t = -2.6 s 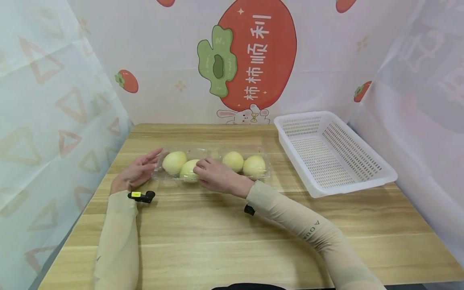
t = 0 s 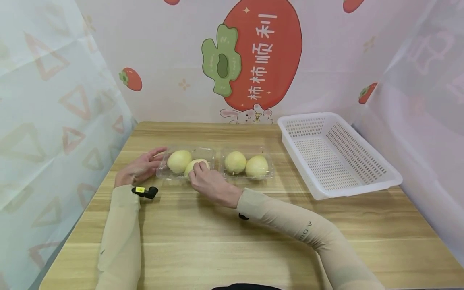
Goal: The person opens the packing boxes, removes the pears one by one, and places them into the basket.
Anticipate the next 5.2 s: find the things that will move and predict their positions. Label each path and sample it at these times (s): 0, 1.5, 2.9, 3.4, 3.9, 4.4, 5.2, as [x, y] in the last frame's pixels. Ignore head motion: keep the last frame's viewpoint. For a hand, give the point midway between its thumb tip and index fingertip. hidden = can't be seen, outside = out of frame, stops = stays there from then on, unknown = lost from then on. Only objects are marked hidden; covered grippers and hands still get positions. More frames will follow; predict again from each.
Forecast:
right hand: [197, 176] [191, 173] [192, 168] [195, 169] [193, 168] [184, 168] [179, 163]

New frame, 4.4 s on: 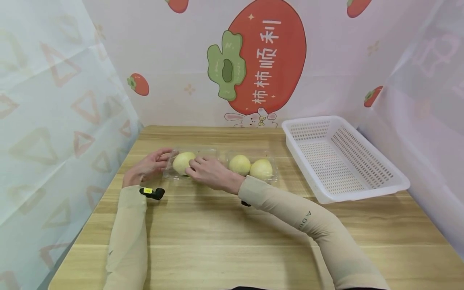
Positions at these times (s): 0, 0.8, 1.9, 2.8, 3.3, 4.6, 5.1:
right hand: [189, 170] [184, 166] [182, 164] [179, 164] [181, 150] [190, 128] [198, 125]

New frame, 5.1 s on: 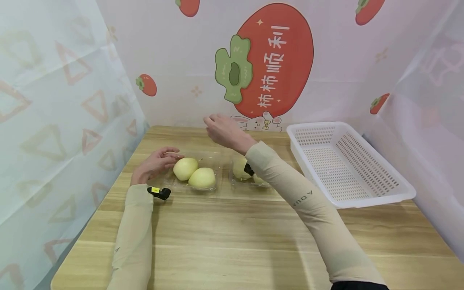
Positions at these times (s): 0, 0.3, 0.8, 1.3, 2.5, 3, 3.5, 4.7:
left hand: [173, 156] [173, 156] [174, 156] [174, 157] [173, 156] [172, 152] [176, 147] [188, 166]
right hand: [204, 127] [212, 126] [234, 123] [243, 124] [279, 124] [289, 125] [306, 125] [346, 129]

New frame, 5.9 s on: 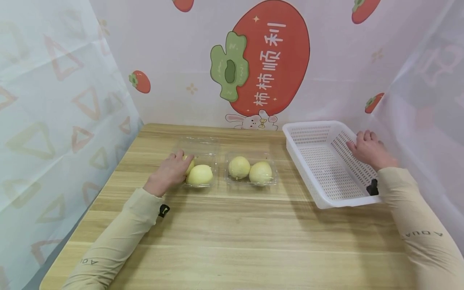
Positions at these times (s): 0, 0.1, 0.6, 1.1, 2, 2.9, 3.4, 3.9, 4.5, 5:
pale yellow pear: [184, 165] [184, 165] [185, 165] [184, 162] [199, 147] [251, 144] [271, 146] [291, 143] [314, 144] [326, 144]
left hand: [184, 167] [184, 167] [185, 166] [185, 165] [201, 149] [253, 148] [274, 148] [293, 147] [316, 147] [329, 146]

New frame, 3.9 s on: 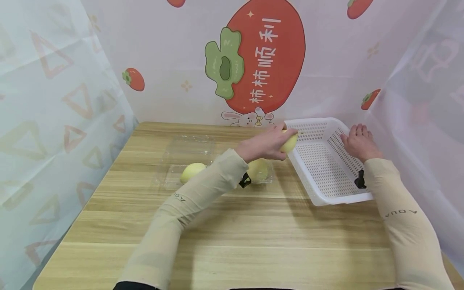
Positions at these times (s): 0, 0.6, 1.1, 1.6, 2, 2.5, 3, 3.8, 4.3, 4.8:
pale yellow pear: [287, 141] [310, 141] [322, 142] [329, 132] [334, 129] [335, 143] [332, 146] [328, 153] [321, 155] [321, 155]
left hand: [289, 144] [312, 144] [325, 143] [331, 132] [335, 132] [335, 145] [330, 150] [329, 147] [331, 144] [336, 141]

